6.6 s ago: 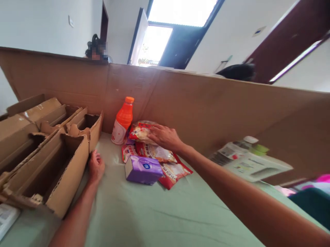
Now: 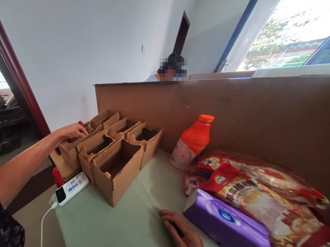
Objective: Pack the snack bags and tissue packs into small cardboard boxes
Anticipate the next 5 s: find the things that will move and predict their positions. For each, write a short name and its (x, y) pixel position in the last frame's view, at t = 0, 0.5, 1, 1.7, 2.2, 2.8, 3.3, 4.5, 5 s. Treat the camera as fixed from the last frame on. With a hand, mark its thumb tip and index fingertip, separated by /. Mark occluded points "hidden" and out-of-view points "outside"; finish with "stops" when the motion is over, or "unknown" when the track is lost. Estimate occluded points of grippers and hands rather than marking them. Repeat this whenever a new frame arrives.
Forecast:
squirrel-print nut pouch: hidden hidden hidden (77, 115) (162, 156) hidden outside outside outside
small cardboard box: (119, 169) (119, 169) (119, 169) (119, 169) (119, 169) (119, 169) outside hidden outside
left hand: (84, 136)/(86, 136) (85, 139)/(83, 136) (85, 135)/(82, 132) (76, 107)/(72, 108) (160, 138)/(138, 134) (141, 183)/(139, 157) outside outside unknown
right hand: (164, 221)/(159, 221) (165, 220)/(160, 222) (164, 220)/(159, 221) (164, 219)/(159, 220) outside/(181, 196) unknown

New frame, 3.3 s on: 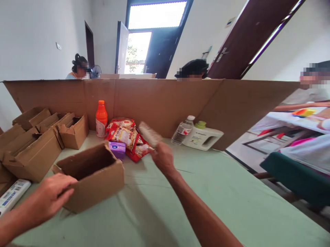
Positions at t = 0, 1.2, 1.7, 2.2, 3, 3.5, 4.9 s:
squirrel-print nut pouch: (151, 136) (145, 156) (145, 156) (169, 169) (192, 206) (206, 214) (211, 237)
small cardboard box: (92, 176) (148, 201) (139, 190) (131, 178) (136, 181) stops
left hand: (72, 189)/(79, 188) (117, 214)/(106, 191) unknown
right hand: (148, 150)/(150, 148) (168, 242)/(166, 223) (161, 160)/(163, 157) (184, 176)/(185, 180) (213, 215)/(212, 212) (232, 238)/(231, 242) outside

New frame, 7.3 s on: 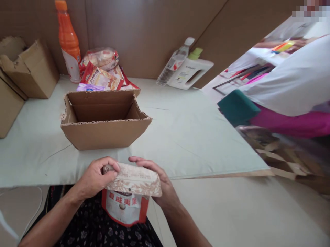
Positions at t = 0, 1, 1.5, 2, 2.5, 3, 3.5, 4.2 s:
squirrel-print nut pouch: (129, 192) (101, 144) (91, 129) (105, 128) (105, 128) hidden hidden hidden
small cardboard box: (106, 120) (101, 125) (98, 121) (102, 119) (106, 118) (104, 121) (98, 120) (167, 122)
left hand: (116, 175)/(116, 173) (72, 136)/(78, 129) (73, 136)/(78, 131) (74, 139)/(55, 120) (77, 133)/(66, 117) (78, 128)/(81, 117) (76, 126)/(81, 119) (117, 126)/(116, 109)

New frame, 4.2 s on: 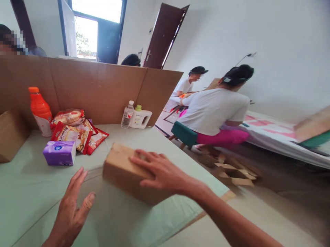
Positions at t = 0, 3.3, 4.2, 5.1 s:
small cardboard box: (137, 175) (130, 146) stops
small cardboard box: (11, 135) (88, 204) (76, 211) (85, 209)
purple tissue pack: (60, 153) (60, 153) (68, 159) (77, 216)
left hand: (89, 191)/(87, 170) outside outside/(6, 246) outside
right hand: (141, 181)/(129, 159) (110, 185)/(106, 181) (77, 181)/(78, 149) (89, 216)/(79, 204)

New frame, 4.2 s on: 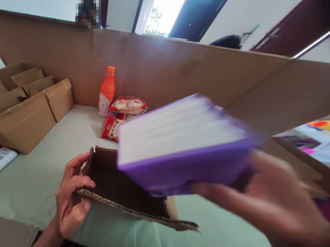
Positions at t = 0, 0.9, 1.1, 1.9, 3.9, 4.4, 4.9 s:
small cardboard box: (129, 189) (134, 189) (138, 184) (146, 190) hidden hidden hidden
small cardboard box: (26, 123) (26, 123) (26, 123) (26, 123) (26, 123) (24, 125) (126, 176)
purple tissue pack: (183, 148) (126, 192) (130, 190) (140, 181) hidden hidden hidden
left hand: (89, 196)/(95, 188) (88, 193)/(95, 191) (90, 194)/(85, 172) (106, 184)/(104, 162) (97, 160)/(101, 155) (12, 111)/(15, 114) (80, 186)/(93, 193)
right hand: (184, 176)/(183, 138) (140, 200)/(128, 183) (142, 192)/(135, 178) (184, 199)/(199, 176) unknown

